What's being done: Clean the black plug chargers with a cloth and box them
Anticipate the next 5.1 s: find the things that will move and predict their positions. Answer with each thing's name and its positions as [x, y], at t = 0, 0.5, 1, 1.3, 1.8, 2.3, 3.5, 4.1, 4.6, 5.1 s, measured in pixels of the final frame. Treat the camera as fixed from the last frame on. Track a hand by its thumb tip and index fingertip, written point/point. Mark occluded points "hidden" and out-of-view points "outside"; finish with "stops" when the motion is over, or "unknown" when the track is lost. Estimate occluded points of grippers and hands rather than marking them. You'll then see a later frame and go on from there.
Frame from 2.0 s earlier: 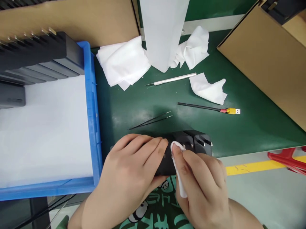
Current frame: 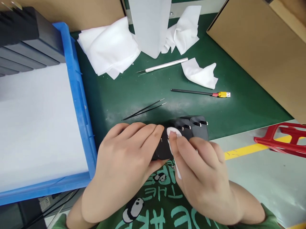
white wiping cloth: [175, 145] [203, 138] [227, 132] [216, 130] [217, 123] [211, 118] [248, 170] [239, 186] hidden hidden
bunch of three black chargers: [132, 146] [134, 147] [131, 149] [131, 146] [130, 148] [132, 146] [138, 140] [136, 138] [110, 177] [113, 170]
bunch of three black chargers: [183, 132] [183, 132] [183, 132] [183, 136] [181, 140] [180, 142] [185, 143] stops
left hand: [163, 146]/[161, 130] [167, 150]/[162, 127] [140, 160]/[127, 124] [147, 148]/[141, 128] [141, 159]/[134, 129] [149, 158]/[149, 125] [151, 150]/[144, 128] [147, 152]/[137, 129] unknown

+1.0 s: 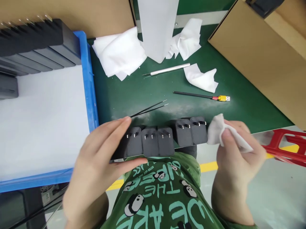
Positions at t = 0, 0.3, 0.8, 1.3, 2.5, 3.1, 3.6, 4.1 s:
white wiping cloth: [225, 132] [214, 129] [216, 124] [209, 117] [242, 166] [233, 181] hidden hidden
bunch of three black chargers: [135, 142] [135, 141] [134, 142] [136, 141] [141, 137] [139, 135] [115, 166] [119, 160]
left hand: [142, 155]/[133, 120] [149, 144]/[145, 124] [144, 154]/[139, 124] [150, 154]/[152, 122] [153, 147]/[148, 126] [149, 148]/[141, 126] [30, 204]/[124, 141] unknown
right hand: [221, 134]/[220, 123] [207, 130]/[204, 120] [216, 126]/[212, 118] [171, 154]/[172, 122] [242, 159]/[255, 156] [232, 174]/[243, 173] unknown

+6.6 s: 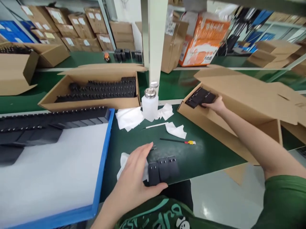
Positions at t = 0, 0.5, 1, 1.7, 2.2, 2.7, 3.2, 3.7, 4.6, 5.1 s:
white wiping cloth: [127, 165] [127, 165] [127, 165] outside outside [125, 182] [164, 153] stops
bunch of three black chargers: [164, 170] [169, 169] [111, 206] [116, 199] [119, 194] [128, 186] [138, 177] [154, 190] [162, 192] [209, 150]
left hand: [161, 179]/[153, 146] [176, 180]/[172, 159] [89, 197]/[112, 178] unknown

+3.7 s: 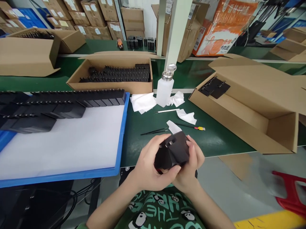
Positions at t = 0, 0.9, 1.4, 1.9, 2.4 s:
bunch of three black chargers: [172, 153] [180, 154] [227, 125] [216, 145] [199, 138]
left hand: [180, 166]/[173, 138] [181, 173]/[166, 136] [173, 162]/[176, 141] [195, 173]/[182, 125] [196, 162]/[178, 118]
right hand: [169, 162]/[193, 147] [171, 163]/[201, 144] [210, 138]/[256, 105] [200, 164]/[242, 120] [188, 155]/[213, 116]

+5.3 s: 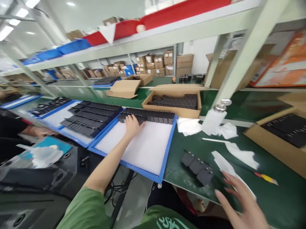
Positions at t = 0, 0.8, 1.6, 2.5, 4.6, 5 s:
white wiping cloth: [229, 170] [229, 170] [229, 170] [259, 171] [222, 103] [221, 102]
bunch of three black chargers: [197, 168] [216, 187] [217, 185] [220, 181] stops
bunch of three black chargers: [132, 120] [187, 167] [188, 171] stops
left hand: [142, 119]/[135, 113] [194, 176]/[186, 153] [195, 180]/[197, 160] [178, 166]/[178, 145] [174, 163]/[176, 149] [176, 165]/[177, 147]

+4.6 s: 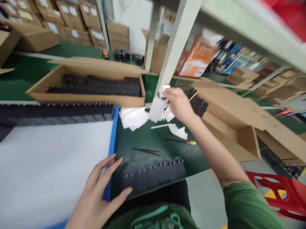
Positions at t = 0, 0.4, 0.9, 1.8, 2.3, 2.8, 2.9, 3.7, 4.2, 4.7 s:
white wiping cloth: [165, 91] [165, 87] [164, 91] [167, 167] [167, 170] [165, 173] [155, 176] [166, 174] [134, 195] [176, 181]
left hand: [123, 181]/[123, 161] [126, 184]/[123, 159] [132, 193]/[121, 156] [141, 187]/[140, 162] [138, 183]/[140, 165] [140, 183]/[140, 166] [138, 183]/[140, 166] [136, 188]/[133, 160] [126, 184]/[131, 160] [138, 192]/[134, 160]
right hand: [168, 96]/[157, 94] [167, 94]/[159, 92] [170, 97]/[159, 100] [172, 176]/[160, 160] [166, 182]/[161, 177] [158, 187]/[153, 184] [149, 190]/[145, 185] [166, 183]/[159, 175] [137, 202]/[124, 196] [178, 192]/[164, 180]

